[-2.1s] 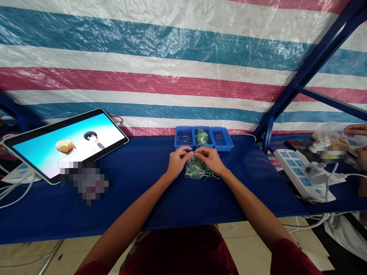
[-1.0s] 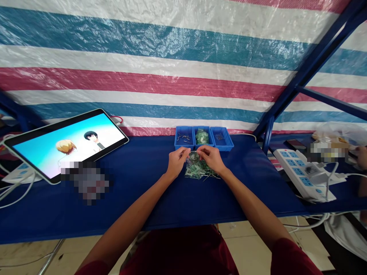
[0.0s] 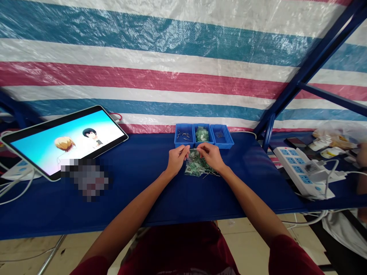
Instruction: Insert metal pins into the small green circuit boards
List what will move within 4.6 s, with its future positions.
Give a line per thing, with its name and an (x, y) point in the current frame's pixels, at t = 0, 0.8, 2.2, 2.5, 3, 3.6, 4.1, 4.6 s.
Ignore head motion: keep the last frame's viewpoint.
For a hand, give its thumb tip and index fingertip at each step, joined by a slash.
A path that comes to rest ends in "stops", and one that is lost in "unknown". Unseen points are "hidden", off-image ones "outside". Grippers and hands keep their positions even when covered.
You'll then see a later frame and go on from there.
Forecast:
left hand: (189, 147)/(189, 155) (190, 147)/(188, 156) (190, 149)/(189, 147) (190, 149)/(188, 148) (190, 148)/(188, 157) (193, 151)/(193, 151) stops

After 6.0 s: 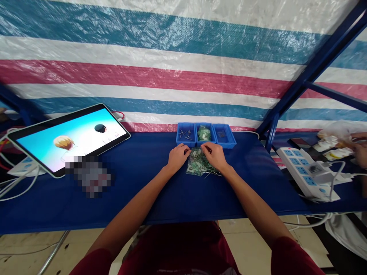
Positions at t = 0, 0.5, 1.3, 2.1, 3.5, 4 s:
left hand: (190, 151)/(189, 152) (189, 151)/(189, 152) (189, 146)/(189, 146) (196, 149)/(193, 152) (195, 149)/(191, 144) (196, 150)/(194, 151)
right hand: (202, 146)/(201, 151) (202, 146)/(201, 151) (198, 148)/(201, 154) (198, 149)/(203, 154) (203, 147)/(197, 143) (202, 146)/(201, 148)

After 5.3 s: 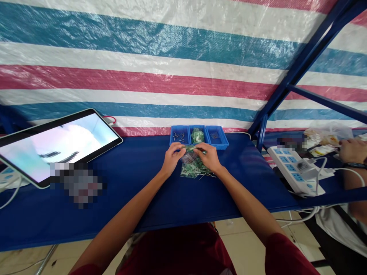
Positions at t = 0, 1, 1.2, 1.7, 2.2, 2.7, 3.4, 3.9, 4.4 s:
small bag of green circuit boards: (190, 150) (188, 151) (187, 154) (198, 138) stops
left hand: (185, 149)/(185, 150) (187, 150)/(182, 148) (184, 147)/(183, 153) (183, 148)/(184, 150) (183, 150)/(185, 152) (184, 152)/(184, 154) (186, 158)/(182, 160) (184, 155)/(183, 157) (185, 151)/(182, 153)
right hand: (194, 150)/(193, 150) (195, 150)/(189, 148) (192, 153)/(190, 154) (202, 142)/(201, 144) (205, 144)/(201, 137) (198, 148)/(198, 141) (200, 146)/(197, 144) (199, 145)/(195, 142) (189, 153)/(191, 158)

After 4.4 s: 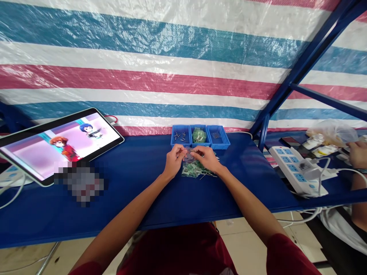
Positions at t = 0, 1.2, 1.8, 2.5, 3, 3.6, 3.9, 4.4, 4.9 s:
right hand: (190, 153)/(192, 158) (194, 151)/(198, 155) (194, 153)/(195, 156) (197, 151)/(189, 146) (193, 151)/(191, 152) (198, 151)/(188, 148) (194, 153)/(187, 151) (194, 152)/(191, 153) (193, 152)/(194, 154)

